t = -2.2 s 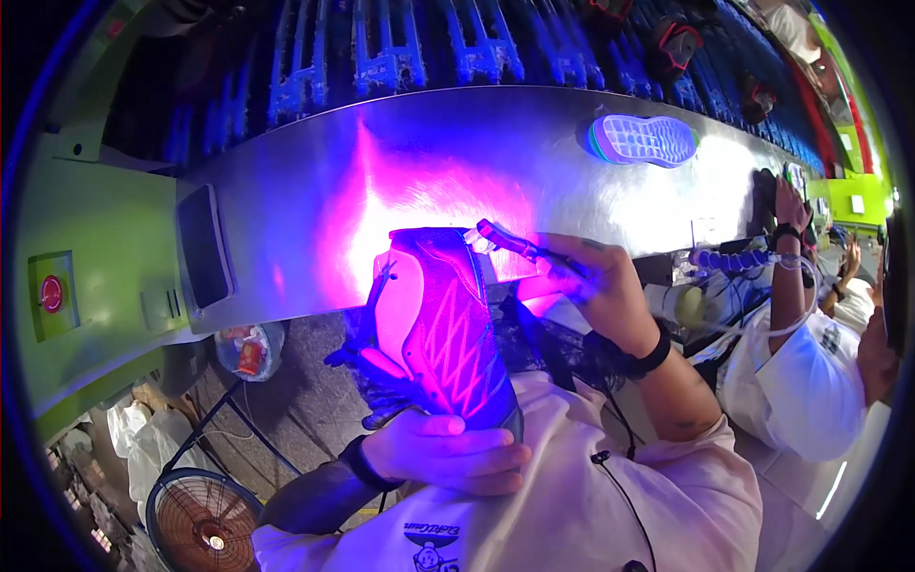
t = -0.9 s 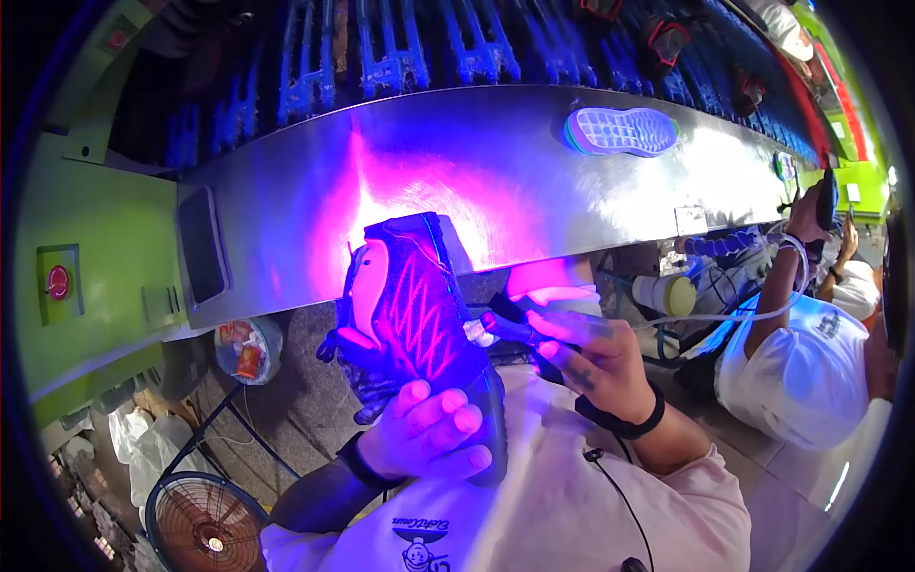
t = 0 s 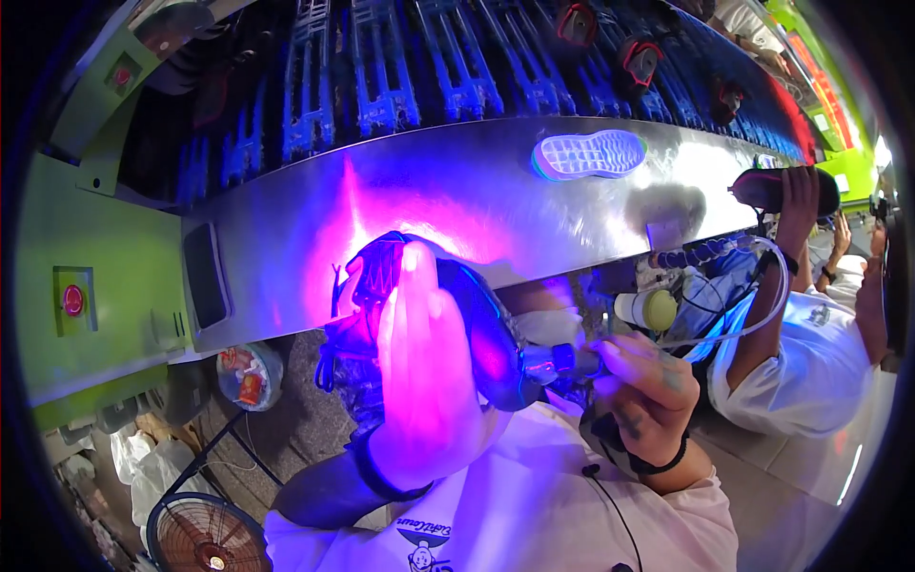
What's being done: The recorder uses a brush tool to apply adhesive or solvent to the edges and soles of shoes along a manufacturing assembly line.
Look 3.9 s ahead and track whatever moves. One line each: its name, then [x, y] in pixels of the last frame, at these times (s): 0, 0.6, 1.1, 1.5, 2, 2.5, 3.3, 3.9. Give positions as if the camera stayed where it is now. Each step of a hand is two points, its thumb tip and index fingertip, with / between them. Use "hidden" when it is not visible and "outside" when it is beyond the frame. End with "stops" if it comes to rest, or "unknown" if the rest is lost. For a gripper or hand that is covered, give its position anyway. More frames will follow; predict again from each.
black-handled glue brush: [569, 360] [562, 272] [455, 256] [445, 260] [466, 283] [474, 273] [468, 293] [480, 333]
black shoe upper with red trim: [450, 326] [429, 242] [344, 263] [397, 357] [387, 334] [396, 332] [390, 342] [382, 345]
left hand: [502, 345]/[432, 271] [494, 306]/[399, 135] [373, 351]/[328, 228] [425, 456]/[369, 311] [406, 433]/[349, 291] [411, 436]/[361, 290] [409, 435]/[352, 284] [392, 403]/[332, 269]
right hand: [595, 390]/[594, 351] [594, 302]/[589, 255] [474, 298]/[471, 251] [501, 308]/[489, 254] [506, 320]/[492, 274] [513, 312]/[502, 264] [512, 332]/[500, 288] [509, 361]/[505, 329]

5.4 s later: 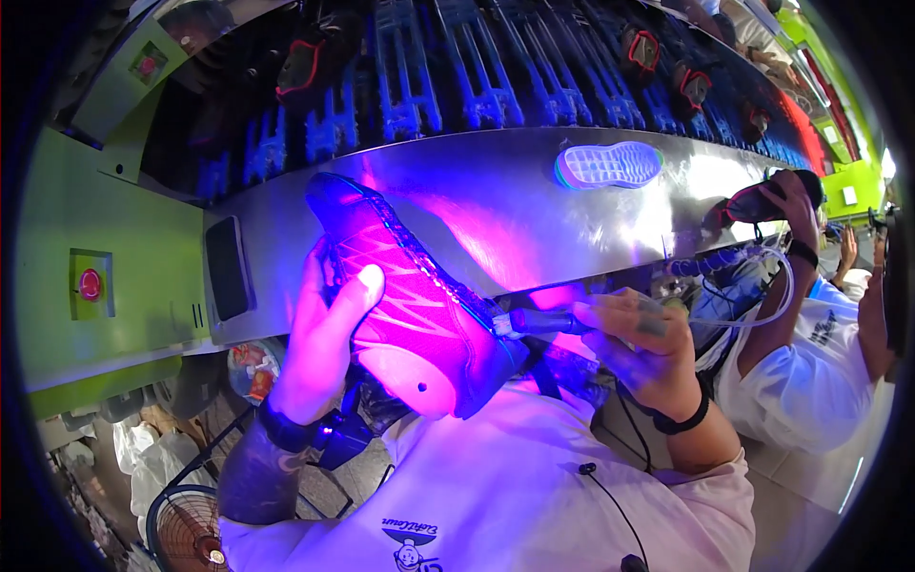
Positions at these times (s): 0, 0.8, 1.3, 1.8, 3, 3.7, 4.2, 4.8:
black-handled glue brush: [543, 322] [589, 322] [567, 316] [549, 309] [528, 253] [531, 270] [563, 183] [562, 195]
black shoe upper with red trim: [415, 307] [445, 349] [448, 361] [444, 367] [444, 210] [441, 202] [548, 44] [548, 44]
black shoe upper with red trim: [297, 67] [297, 67] [297, 67] [297, 67] [297, 67] [297, 67] [297, 67] [380, 38]
left hand: [368, 274]/[357, 226] [362, 302]/[423, 285] [439, 392]/[475, 368] [458, 380]/[491, 356] [420, 222]/[372, 145] [420, 211]/[379, 148] [433, 75]/[403, 24] [376, 41]/[360, 25]
right hand: [590, 342]/[578, 311] [650, 314]/[647, 293] [626, 304]/[619, 279] [595, 311]/[591, 280] [558, 282]/[552, 245] [561, 290]/[559, 256] [572, 213]/[566, 194] [576, 222]/[569, 201]

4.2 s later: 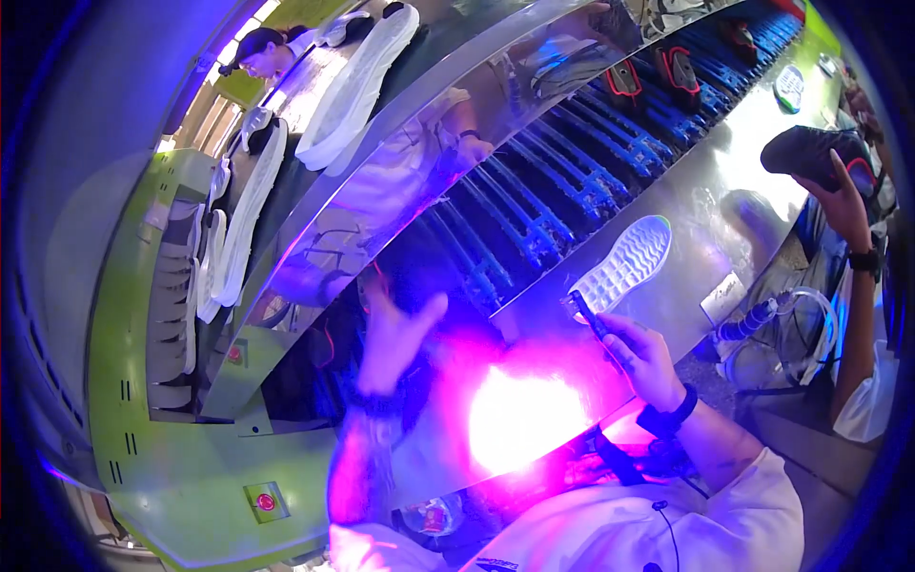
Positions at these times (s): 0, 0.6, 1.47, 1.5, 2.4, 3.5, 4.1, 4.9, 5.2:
black-handled glue brush: [590, 317] [593, 329] [609, 313] [608, 312] [566, 460] [549, 427] [547, 440] [586, 492] [593, 498]
black shoe upper with red trim: [372, 286] [379, 294] [473, 263] stops
black shoe upper with red trim: [320, 345] [320, 345] [320, 345] [320, 345] [500, 505] [517, 486] [520, 489] [527, 487] [511, 497]
left hand: [436, 296]/[390, 263] [391, 260]/[372, 249] [414, 329]/[394, 289] [412, 330]/[389, 288] [555, 549]/[527, 547] [575, 569]/outside [581, 557]/[585, 567] [596, 547]/[567, 520] [583, 540]/[522, 524]
right hand: [606, 344]/[599, 322] [612, 351]/[602, 330] [627, 333]/[618, 318] [626, 331]/[615, 316] [586, 470]/[569, 449] [575, 439]/[560, 422] [570, 456]/[556, 436] [614, 502]/[597, 481] [624, 510]/[607, 489]

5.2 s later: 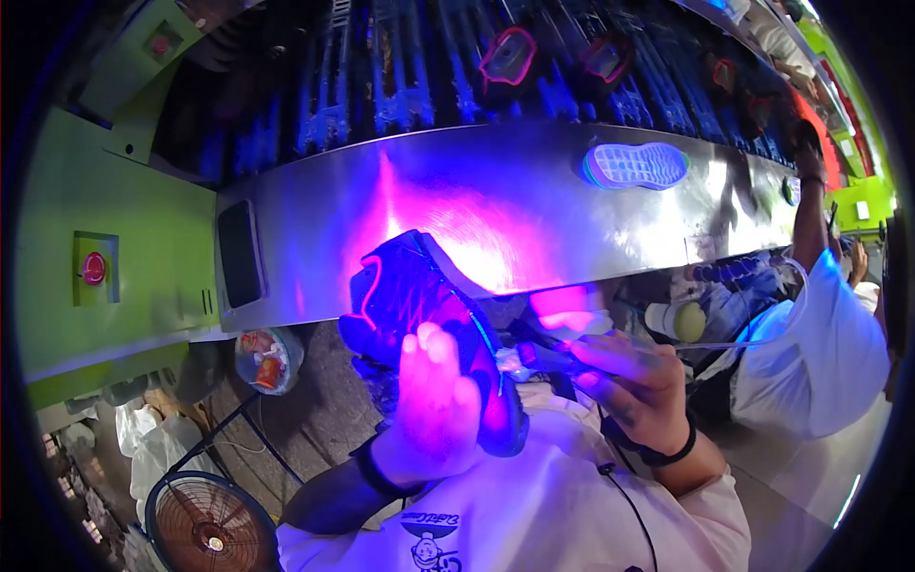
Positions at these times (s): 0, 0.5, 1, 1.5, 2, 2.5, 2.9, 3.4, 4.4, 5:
black-handled glue brush: [546, 359] [598, 321] [569, 244] [501, 235] [514, 247] [523, 275] [526, 250] [524, 281] [505, 299] [516, 325]
black shoe upper with red trim: [433, 329] [469, 290] [461, 225] [389, 250] [451, 321] [433, 302] [446, 307] [433, 300] [424, 309] [400, 297]
left hand: [513, 420]/[466, 363] [541, 324]/[456, 220] [499, 283]/[414, 114] [422, 354]/[369, 227] [461, 427]/[416, 298] [446, 410]/[382, 249] [452, 417]/[407, 258] [447, 392]/[393, 236] [407, 345]/[370, 235] [362, 287]/[348, 219]
right hand: [580, 386]/[571, 349] [638, 356]/[633, 307] [594, 275]/[589, 226] [524, 275]/[518, 227] [559, 288]/[547, 238] [554, 307]/[545, 261] [564, 290]/[555, 240] [555, 317]/[551, 275] [534, 328]/[528, 289] [556, 351]/[544, 311]

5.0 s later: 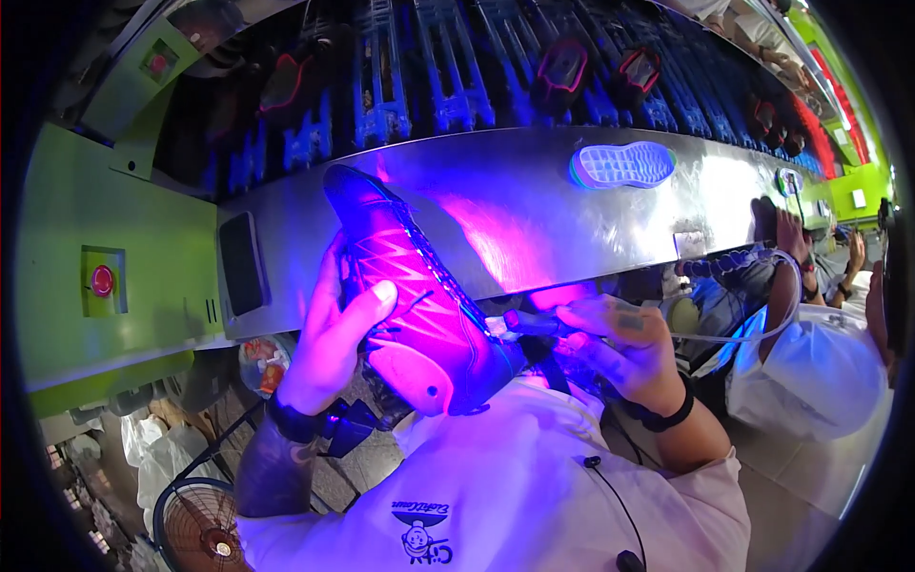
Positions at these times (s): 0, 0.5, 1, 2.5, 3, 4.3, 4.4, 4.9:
black-handled glue brush: [532, 325] [551, 303] [572, 294] [553, 328] [544, 329] [553, 198] [549, 196] [555, 202]
black shoe upper with red trim: [415, 300] [422, 297] [432, 314] [451, 364] [445, 358] [551, 53] stops
black shoe upper with red trim: [282, 83] [282, 83] [282, 83] [282, 83] [282, 83] [282, 83] [311, 72] [459, 42]
left hand: [383, 292]/[364, 225] [358, 264]/[385, 240] [340, 282]/[373, 254] [405, 353]/[492, 385] [435, 371]/[488, 385] [470, 48]/[453, 31] [366, 63]/[357, 49] [453, 75]/[420, 53]
right hand: [570, 347]/[559, 310] [610, 325]/[588, 285] [630, 287]/[614, 258] [608, 313]/[588, 296] [581, 321]/[566, 299] [563, 220]/[561, 199] [562, 221]/[557, 201] [566, 223]/[559, 207]

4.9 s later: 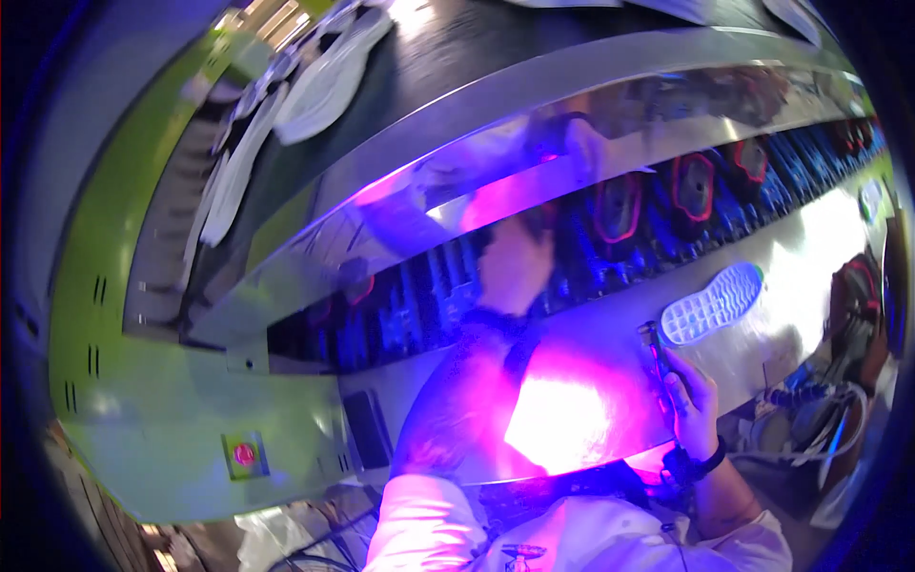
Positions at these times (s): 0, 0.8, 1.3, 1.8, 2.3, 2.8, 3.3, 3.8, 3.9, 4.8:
black-handled glue brush: [656, 357] [655, 354] [661, 345] [667, 376] [569, 459] [585, 426] [586, 435] [589, 472] [591, 489] [596, 519]
black shoe upper with red trim: [532, 229] [556, 269] stops
black shoe upper with red trim: [355, 282] [398, 394] [457, 434] [500, 420] [489, 531] [542, 501] [542, 499] [537, 500] [535, 500] [533, 512]
left hand: [541, 231]/[502, 209] [396, 386]/[380, 382] [517, 443]/[499, 410] [532, 445]/[515, 368] [536, 554]/[441, 534] outside outside outside outside outside
right hand: [666, 382]/[661, 360] [669, 365]/[660, 343] [666, 358]/[660, 333] [669, 382]/[662, 356] [585, 479]/[579, 453] [610, 441]/[603, 419] [608, 449]/[597, 427] [610, 492]/[602, 469] [611, 505]/[604, 483] [621, 533]/[613, 511]

